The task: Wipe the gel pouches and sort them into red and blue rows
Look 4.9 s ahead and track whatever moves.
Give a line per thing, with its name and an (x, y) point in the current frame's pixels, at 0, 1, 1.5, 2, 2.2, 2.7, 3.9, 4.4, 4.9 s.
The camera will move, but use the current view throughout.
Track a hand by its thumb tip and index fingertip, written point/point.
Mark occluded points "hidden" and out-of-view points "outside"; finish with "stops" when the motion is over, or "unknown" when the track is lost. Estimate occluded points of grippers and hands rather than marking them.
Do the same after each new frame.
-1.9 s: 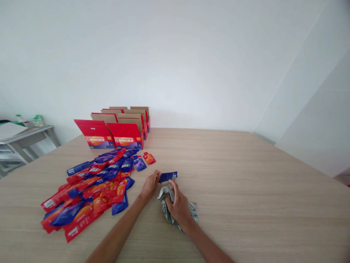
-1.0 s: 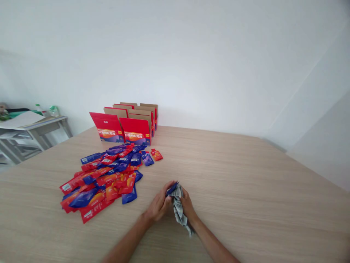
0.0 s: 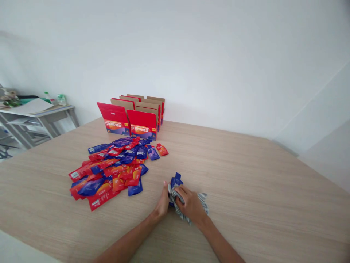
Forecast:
grey striped cloth: (186, 203) (197, 196) (187, 202) (182, 209) (191, 198) (182, 207) (192, 197) (192, 198) (180, 208)
blue gel pouch: (175, 188) (178, 198) (179, 188) (176, 185) (178, 196) (174, 183) (179, 198) (178, 197) (168, 178)
left hand: (166, 180)/(179, 182) (174, 184)/(187, 186) (171, 181)/(185, 188) (171, 180)/(177, 187) (178, 187)/(182, 192) (172, 181)/(179, 183) (178, 187)/(183, 188) (176, 184)/(183, 186) (163, 173)/(170, 171)
right hand: (178, 196)/(172, 192) (188, 186)/(183, 182) (177, 197)/(171, 193) (172, 202)/(168, 199) (183, 190)/(178, 186) (174, 201)/(168, 197) (183, 190)/(178, 187) (183, 189)/(178, 186) (170, 203)/(167, 194)

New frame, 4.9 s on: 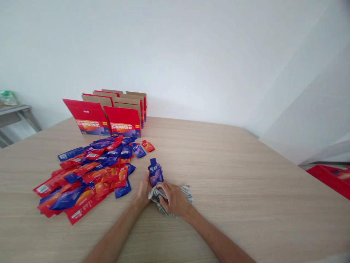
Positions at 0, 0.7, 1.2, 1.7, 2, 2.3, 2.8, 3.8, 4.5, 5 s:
grey striped cloth: (170, 199) (220, 204) (255, 194) (262, 195) (272, 199) stops
blue gel pouch: (156, 174) (155, 175) (158, 178) (158, 178) (148, 179) (83, 169) hidden hidden hidden hidden
pile of red and blue gel pouches: (93, 175) (93, 175) (93, 175) (93, 175) (93, 175) (93, 175) (95, 176) (105, 174) (114, 174) (125, 175)
red gel pouch: (81, 211) (81, 211) (81, 211) (81, 211) (81, 211) (81, 211) (81, 211) (81, 211) (81, 211) (103, 219)
left hand: (150, 170)/(158, 167) (148, 169)/(155, 164) (150, 169)/(160, 166) (158, 174)/(161, 167) (148, 170)/(153, 169) (86, 168)/(89, 159) (57, 180)/(50, 172) (74, 172)/(70, 165) (89, 171)/(88, 162) (104, 171)/(103, 162)
right hand: (160, 197)/(156, 190) (210, 198)/(207, 190) (245, 189)/(242, 184) (251, 175)/(248, 177) (213, 173)/(226, 183) (171, 174)/(174, 180) (110, 152)/(111, 145) (114, 155)/(116, 149) (121, 157)/(122, 150) (132, 158)/(132, 151)

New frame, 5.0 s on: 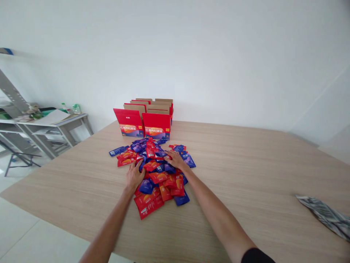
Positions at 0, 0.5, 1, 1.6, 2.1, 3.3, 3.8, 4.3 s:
pile of red and blue gel pouches: (159, 172) (173, 175) (193, 180) (224, 180) (229, 180) (231, 174) (237, 170) (227, 167)
red gel pouch: (149, 206) (166, 213) (182, 224) (213, 237) (213, 237) (227, 221) (239, 209) (240, 209)
left hand: (143, 167)/(142, 159) (156, 168)/(155, 160) (175, 169)/(173, 160) (202, 169)/(198, 160) (204, 174)/(198, 163) (212, 188)/(202, 176) (192, 168)/(194, 167) (161, 142)/(157, 139)
right hand: (164, 158)/(164, 152) (176, 159)/(175, 154) (194, 160)/(192, 155) (221, 162)/(216, 156) (235, 157)/(228, 153) (217, 203)/(212, 182) (235, 191)/(227, 179) (235, 192)/(228, 181)

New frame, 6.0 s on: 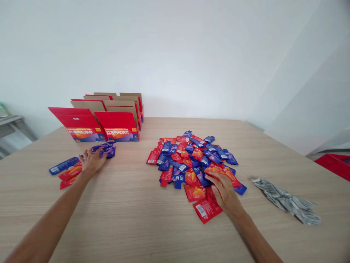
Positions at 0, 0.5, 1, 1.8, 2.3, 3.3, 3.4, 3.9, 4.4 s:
red gel pouch: hidden hidden hidden (126, 173) (152, 178) (145, 190) (145, 190) (145, 190) (150, 193)
red gel pouch: (70, 180) (70, 178) (70, 175) (73, 182) (73, 182) (77, 181) (77, 181) (81, 182) (135, 179)
blue gel pouch: (64, 166) (64, 166) (64, 166) (64, 166) (64, 166) (64, 166) (64, 164) (78, 167) (124, 169)
left hand: (105, 151)/(101, 149) (97, 152)/(93, 148) (102, 156)/(101, 151) (145, 161)/(144, 154) (162, 160)/(162, 155) unknown
right hand: (213, 185)/(206, 177) (226, 181)/(221, 173) (220, 182)/(215, 175) (219, 183)/(212, 174) (218, 183)/(211, 175) (220, 183)/(214, 176) stops

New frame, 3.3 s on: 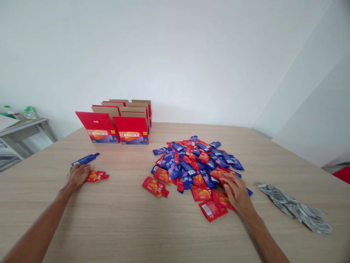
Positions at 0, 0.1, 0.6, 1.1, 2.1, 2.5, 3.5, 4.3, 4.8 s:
red gel pouch: (155, 187) (155, 187) (155, 187) (159, 190) (191, 208) (186, 212) (110, 224) (77, 224) (76, 227)
red gel pouch: (213, 210) (213, 210) (213, 210) (213, 210) (213, 210) (214, 210) (211, 213) (210, 221) (175, 231)
red gel pouch: (95, 176) (95, 176) (98, 177) (145, 178) (173, 185) stops
blue gel pouch: (85, 160) (86, 161) (96, 164) (135, 168) (156, 170) stops
right hand: (225, 185)/(220, 179) (225, 185)/(220, 179) (224, 186)/(219, 179) (226, 185)/(218, 180) (193, 210)/(192, 196) (192, 222)/(182, 210) (207, 220)/(208, 210) (207, 235)/(207, 218) (173, 252)/(173, 228)

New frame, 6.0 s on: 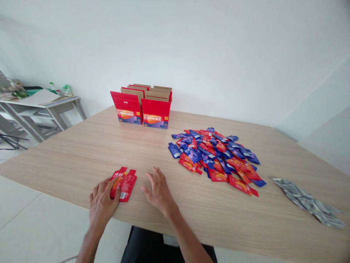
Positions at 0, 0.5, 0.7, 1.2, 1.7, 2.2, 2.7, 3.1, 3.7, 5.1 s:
red gel pouch: (127, 186) (130, 188) (139, 191) (147, 182) (154, 189) (138, 189) (124, 184) stops
red gel pouch: (189, 164) (189, 164) (189, 164) (189, 164) (189, 164) (189, 164) (189, 164) (189, 164) (191, 164) (191, 173)
right hand: (141, 190)/(143, 176) (125, 207)/(129, 188) (133, 210)/(138, 186) (138, 197)/(139, 183) (158, 188)/(159, 182) (135, 198)/(137, 183) (117, 196)/(123, 175) (120, 192)/(124, 173) (178, 174)/(180, 164) (183, 177)/(188, 169)

